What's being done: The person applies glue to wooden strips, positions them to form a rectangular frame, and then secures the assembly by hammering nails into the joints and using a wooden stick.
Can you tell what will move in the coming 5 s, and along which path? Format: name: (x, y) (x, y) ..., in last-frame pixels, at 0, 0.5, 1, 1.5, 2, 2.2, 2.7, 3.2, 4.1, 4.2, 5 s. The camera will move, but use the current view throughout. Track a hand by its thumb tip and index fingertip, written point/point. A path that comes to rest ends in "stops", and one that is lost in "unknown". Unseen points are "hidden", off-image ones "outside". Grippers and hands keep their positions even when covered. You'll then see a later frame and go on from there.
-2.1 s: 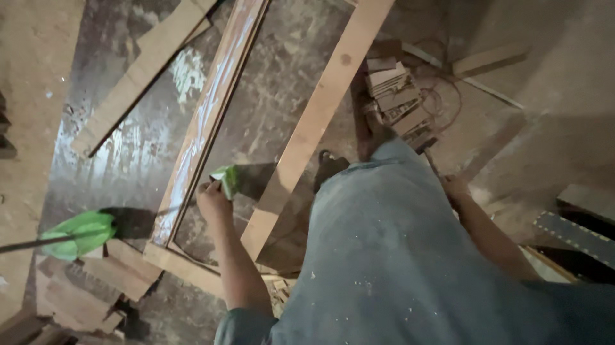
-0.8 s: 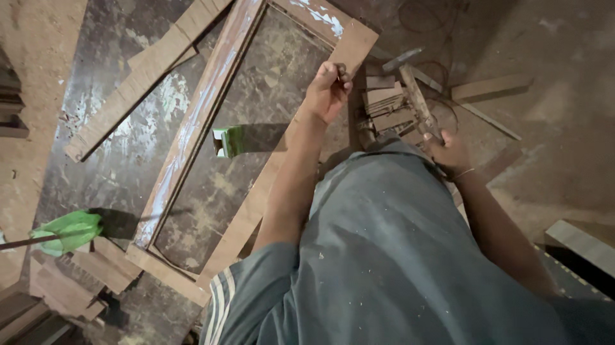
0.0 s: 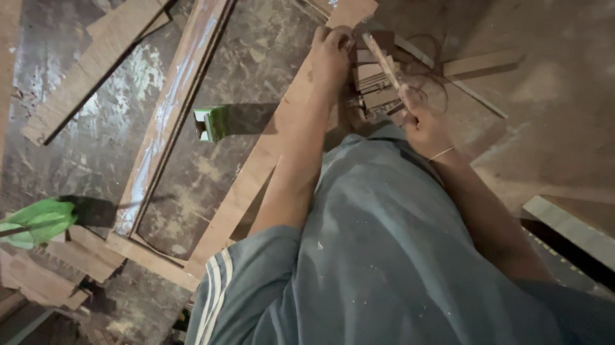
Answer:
hammer with wooden handle: (392, 75) (399, 71) (380, 62) (403, 73) (379, 57) (373, 53) (369, 57) (394, 57) (417, 44) (408, 54) (361, 82)
left hand: (348, 40)/(345, 34) (342, 42)/(340, 32) (308, 82)/(308, 75) (310, 76)/(308, 68) (345, 24)/(339, 23) (339, 27)/(338, 19) (249, 117)/(236, 107) (202, 133)/(195, 128) (198, 128)/(197, 127) (224, 115)/(222, 115) (323, 60)/(320, 57)
right hand: (408, 113)/(404, 87) (410, 118)/(410, 96) (404, 108)/(400, 86) (407, 107)/(410, 83) (400, 99)/(393, 71) (399, 93)/(387, 63) (399, 96)/(388, 68) (397, 97)/(396, 70) (410, 86)/(416, 61) (408, 85)/(412, 66) (390, 117)/(378, 87)

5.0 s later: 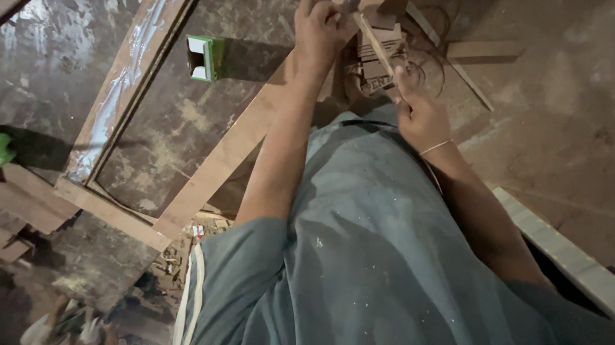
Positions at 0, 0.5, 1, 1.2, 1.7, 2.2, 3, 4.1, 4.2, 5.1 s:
hammer with wooden handle: (381, 54) (401, 50) (375, 57) (420, 60) (383, 64) (370, 58) (429, 61) (391, 52) (387, 54) (431, 67)
left hand: (337, 15)/(335, 10) (313, 26)/(318, 5) (302, 23)/outside (304, 14)/(294, 0) (309, 17)/(306, 13) (301, 17)/(295, 7) (303, 38)/(308, 29) (350, 21)/(346, 19) (349, 21)/(346, 18) (332, 29)/(328, 17)
right hand: (402, 101)/(400, 64) (402, 95)/(408, 64) (400, 97)/(395, 68) (404, 92)/(409, 79) (404, 98)/(402, 72) (394, 100)/(392, 80) (429, 114)/(445, 85) (407, 98)/(406, 61) (407, 99)/(404, 60) (405, 95)/(416, 72)

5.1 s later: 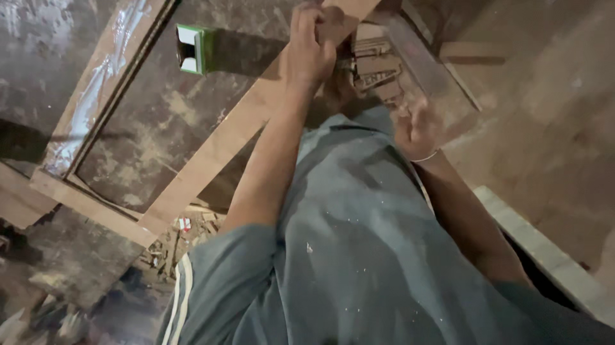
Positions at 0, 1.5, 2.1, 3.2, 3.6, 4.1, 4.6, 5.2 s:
hammer with wooden handle: (419, 81) (225, 124) stops
long plywood strip: outside outside (46, 22) (116, 96) (132, 81) (161, 75) (187, 56) outside
small green cardboard nail box: (194, 49) (194, 49) (194, 49) (194, 49) (194, 49) (194, 49) (194, 49) (247, 42)
left hand: (324, 35)/(320, 23) (166, 197)/(149, 194) (72, 170)/(37, 171) (96, 178)/(60, 166) (87, 198)/(61, 186) (98, 213)/(69, 201) (117, 219)/(88, 208) (245, 57)/(237, 51)
right hand: (393, 105)/(405, 83) (192, 30)/(181, 10) outside (159, 63)/(129, 50) (163, 55)/(132, 42) (155, 60)/(130, 52) (164, 37)/(139, 31) outside

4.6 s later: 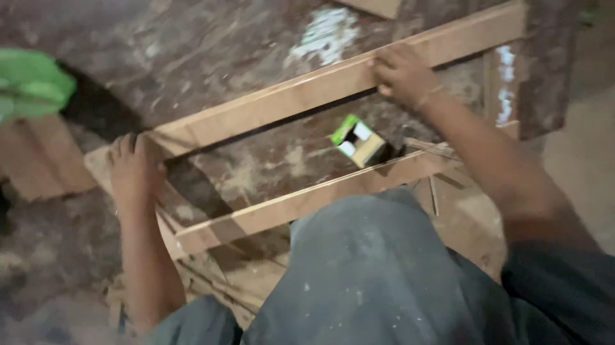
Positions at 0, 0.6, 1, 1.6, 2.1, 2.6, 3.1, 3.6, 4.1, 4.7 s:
hammer with wooden handle: (434, 149) (434, 149) (442, 160) (484, 143) (373, 128) (308, 77) (292, 75) (299, 74) (286, 85) (286, 82)
long plywood strip: (336, 83) (407, 81) (405, 48) stops
small green cardboard nail box: (357, 140) (427, 142) (423, 134) (422, 108) stops
left hand: (159, 163)/(142, 133) (427, 150)/(423, 141) (421, 135)/(418, 129) (310, 114)/(304, 107) (188, 60)/(183, 57) (198, 50)/(191, 46) (200, 50)/(192, 41) (206, 72)/(179, 36) stops
right hand: (381, 85)/(374, 67) (489, 112)/(497, 85) (497, 177)/(506, 149) (515, 161)/(513, 152) (339, 144)/(339, 136) (257, 93)/(233, 61) (245, 89)/(212, 59) (255, 91)/(224, 61) (239, 94)/(199, 63) (235, 96)/(202, 70)

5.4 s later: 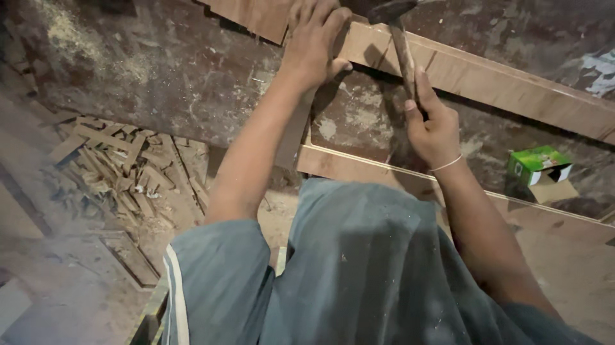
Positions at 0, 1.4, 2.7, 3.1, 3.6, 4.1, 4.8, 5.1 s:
hammer with wooden handle: (406, 63) (433, 141) (433, 141) (433, 136) (409, 61) (405, 57) (421, 74) (407, 67)
small green cardboard nail box: (541, 172) (545, 131) (544, 136) stops
left hand: (350, 65)/(348, 13) (386, 97)/(387, 85) (366, 72)/(366, 56) (366, 26)/(364, 23) unknown
right hand: (408, 101)/(420, 65) (543, 142)/(550, 137) (458, 141)/(462, 136) (435, 163)/(446, 155) (425, 112)/(427, 78) (425, 112)/(425, 75) (425, 113)/(429, 90) (422, 109)/(421, 86)

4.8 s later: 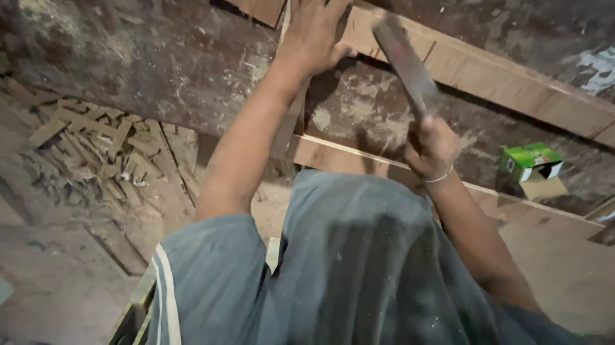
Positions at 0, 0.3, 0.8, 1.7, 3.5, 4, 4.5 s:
hammer with wooden handle: (416, 96) (402, 84) (379, 69) (388, 62) (377, 60) (386, 63) (377, 68)
left hand: (351, 48)/outside (350, 49)/outside (342, 35)/outside (316, 25)/outside unknown
right hand: (413, 127)/(421, 110) (410, 121)/(413, 102) (404, 120)/(400, 91) (395, 107)/(405, 74) (412, 120)/(402, 82) (381, 120)/(401, 85) (389, 117)/(393, 90)

